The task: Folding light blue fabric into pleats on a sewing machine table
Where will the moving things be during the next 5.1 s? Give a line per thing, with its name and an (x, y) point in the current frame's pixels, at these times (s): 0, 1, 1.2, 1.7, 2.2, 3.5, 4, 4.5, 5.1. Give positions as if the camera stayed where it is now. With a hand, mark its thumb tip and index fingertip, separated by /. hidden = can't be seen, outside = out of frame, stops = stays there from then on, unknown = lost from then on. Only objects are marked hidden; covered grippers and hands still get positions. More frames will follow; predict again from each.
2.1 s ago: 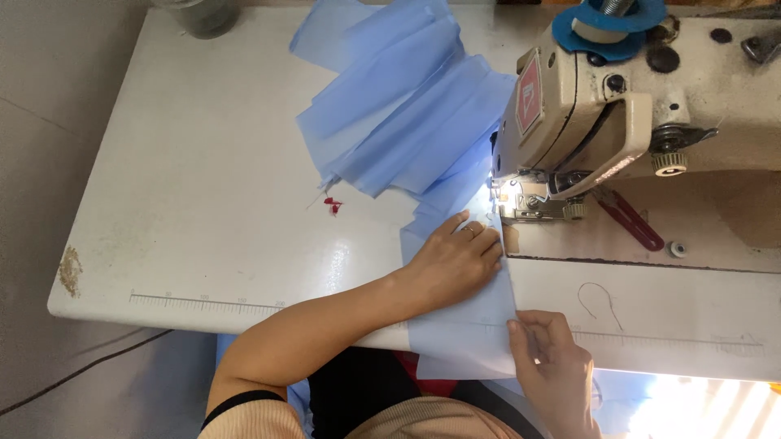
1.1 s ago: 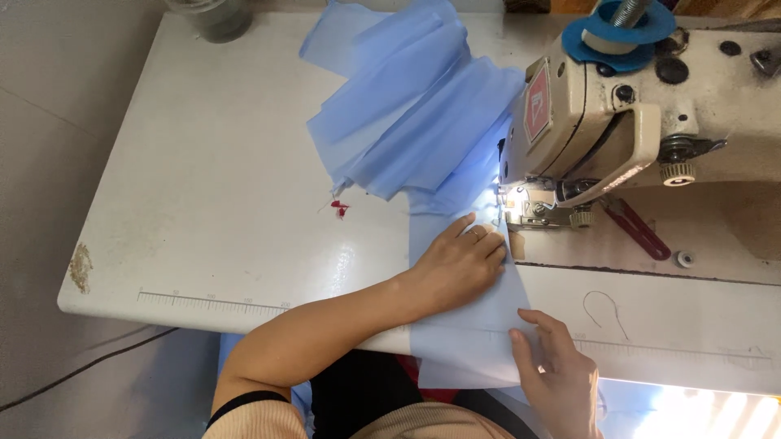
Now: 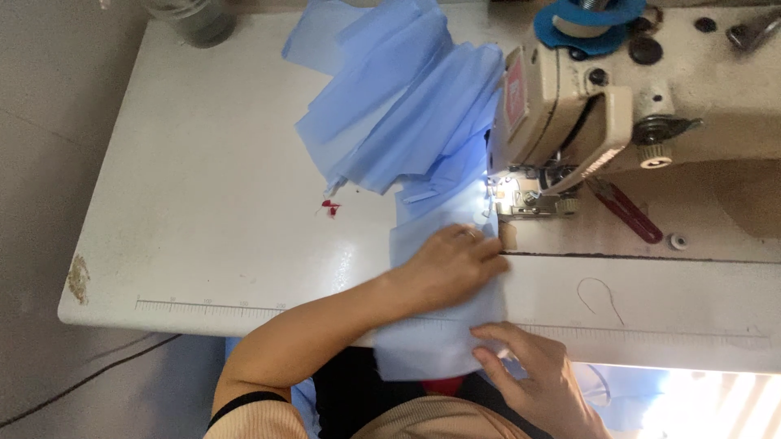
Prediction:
light blue fabric strip: (417, 165) (411, 155) (409, 151) (412, 149) (413, 144) (413, 150) (414, 153) (416, 163) (417, 190)
left hand: (494, 272)/(499, 266) (455, 240)/(465, 235) (459, 246)/(478, 249) (477, 257)/(472, 254) (474, 245)/(480, 248) (476, 247)/(481, 248) (482, 252)/(483, 252) (491, 299)/(485, 267) (487, 321)/(492, 294)
right hand: (478, 356)/(476, 333) (495, 267)/(493, 234) (598, 305)/(602, 273) (479, 295)/(499, 271) (491, 318)/(489, 312) (491, 313)/(486, 311) (492, 313)/(484, 309) (500, 345)/(490, 338) (489, 386)/(479, 376)

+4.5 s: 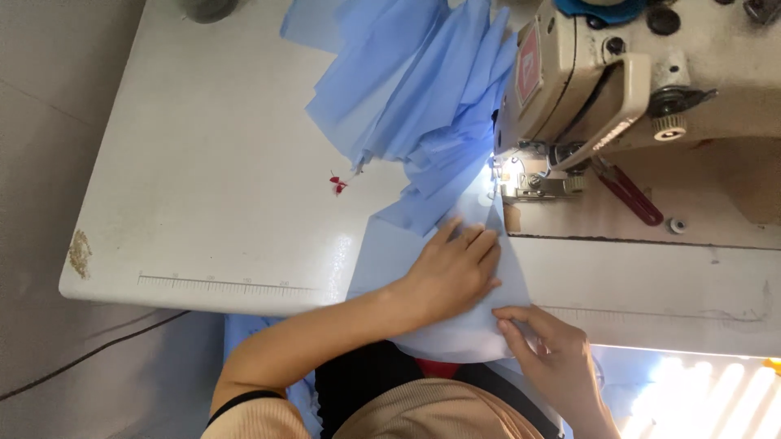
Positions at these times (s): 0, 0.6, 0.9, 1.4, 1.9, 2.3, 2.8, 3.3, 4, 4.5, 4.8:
light blue fabric strip: (425, 144) (426, 170) (427, 174) (424, 174) (424, 171) (423, 171) (422, 168) (420, 167) (423, 164) stops
left hand: (496, 281)/(491, 249) (492, 301)/(498, 275) (503, 322)/(502, 289) (505, 293)/(506, 262) (503, 279)/(506, 250) (497, 255)/(499, 225) (502, 263)/(501, 233) (502, 274)/(504, 242) (504, 281)/(503, 250) (507, 282)/(505, 248) (507, 278)/(504, 243)
right hand: (504, 325)/(494, 318) (492, 365)/(483, 355) (487, 381)/(474, 374) (507, 345)/(494, 335) (508, 336)/(493, 328) stops

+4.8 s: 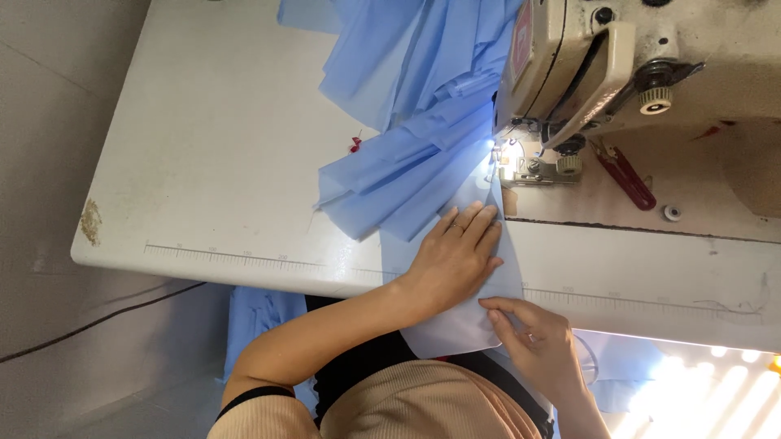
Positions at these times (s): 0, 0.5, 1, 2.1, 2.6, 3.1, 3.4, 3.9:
light blue fabric strip: (423, 138) (423, 136) (424, 135) (425, 131) (428, 129) (426, 103) (424, 80) (421, 83)
left hand: (499, 258)/(497, 223) (498, 256)/(496, 221) (498, 256)/(496, 224) (492, 244)/(492, 211) (488, 236)/(488, 205) (482, 197)/(475, 155) (472, 174)/(465, 134) (484, 203)/(472, 180)
right hand: (495, 315)/(483, 306) (497, 314)/(484, 305) (498, 311)/(483, 305) (498, 320)/(485, 309) (512, 321)/(528, 293) (506, 255)/(504, 252) (497, 225)/(498, 215) (495, 214)/(496, 210)

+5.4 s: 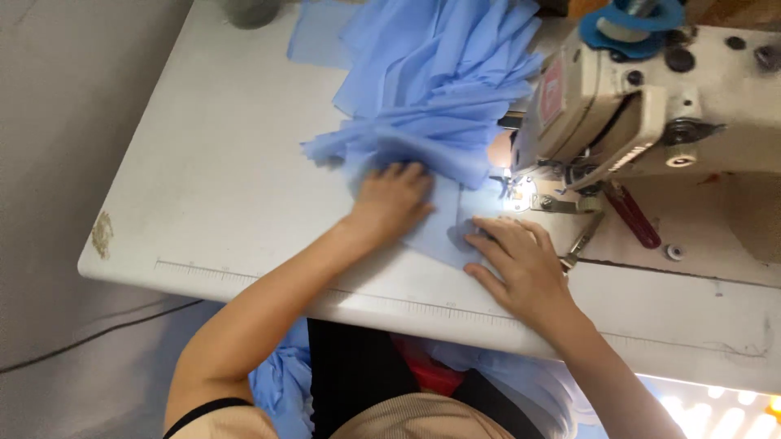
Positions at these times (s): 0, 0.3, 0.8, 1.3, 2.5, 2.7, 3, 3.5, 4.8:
light blue fabric strip: (421, 119) (420, 128) (425, 136) (421, 143) (418, 148) (417, 148) (417, 145) stops
left hand: (429, 208)/(428, 185) (435, 204)/(419, 203) (511, 210)/(500, 206) (514, 212)/(508, 212) (508, 217)/(508, 215) (507, 210)/(508, 212) (483, 171)/(484, 170) (463, 150)/(463, 155) (497, 189)/(489, 191)
right hand: (466, 267)/(469, 238) (467, 274)/(468, 247) (509, 250)/(526, 230) (525, 225)/(521, 215) (518, 221)/(512, 216) (504, 227)/(512, 213) (500, 239)/(518, 224) (505, 242)/(518, 228) (501, 278)/(497, 279)

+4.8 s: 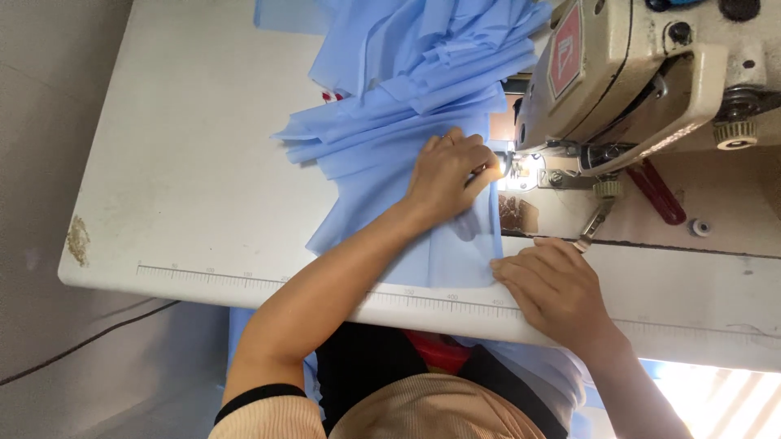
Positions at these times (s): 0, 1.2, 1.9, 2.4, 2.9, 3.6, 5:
left hand: (497, 170)/(488, 173) (504, 185)/(503, 180) (496, 189)/(507, 182) (498, 189)/(505, 180) (498, 194)/(505, 184) (504, 179)/(506, 180) (517, 223)/(513, 206)
right hand: (503, 272)/(498, 274) (514, 263)/(509, 263) (522, 256)/(514, 260) (522, 254)/(515, 259) (520, 256)/(511, 259) (524, 258)/(519, 262) (520, 249)/(546, 233)

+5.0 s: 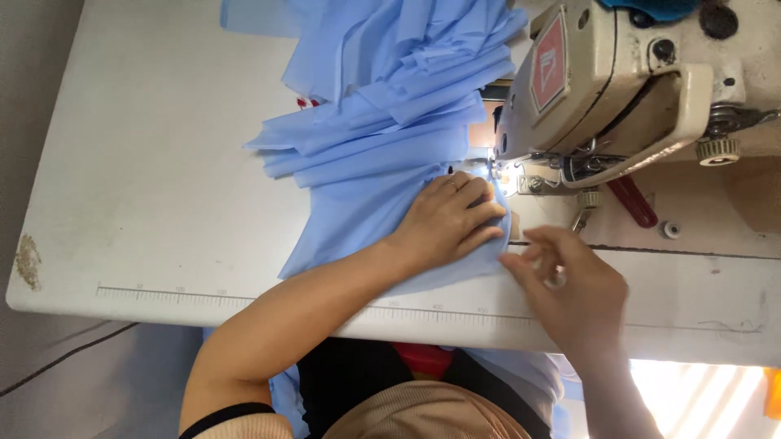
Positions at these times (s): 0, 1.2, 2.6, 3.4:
light blue fabric strip: (381, 128) (376, 130) (390, 115) (388, 116)
left hand: (502, 231)/(497, 214) (490, 211)/(486, 208) (474, 203)/(491, 194) (477, 207)/(492, 204)
right hand: (506, 257)/(531, 240) (517, 252)/(507, 246) (510, 237)/(503, 226) (528, 232)/(500, 219)

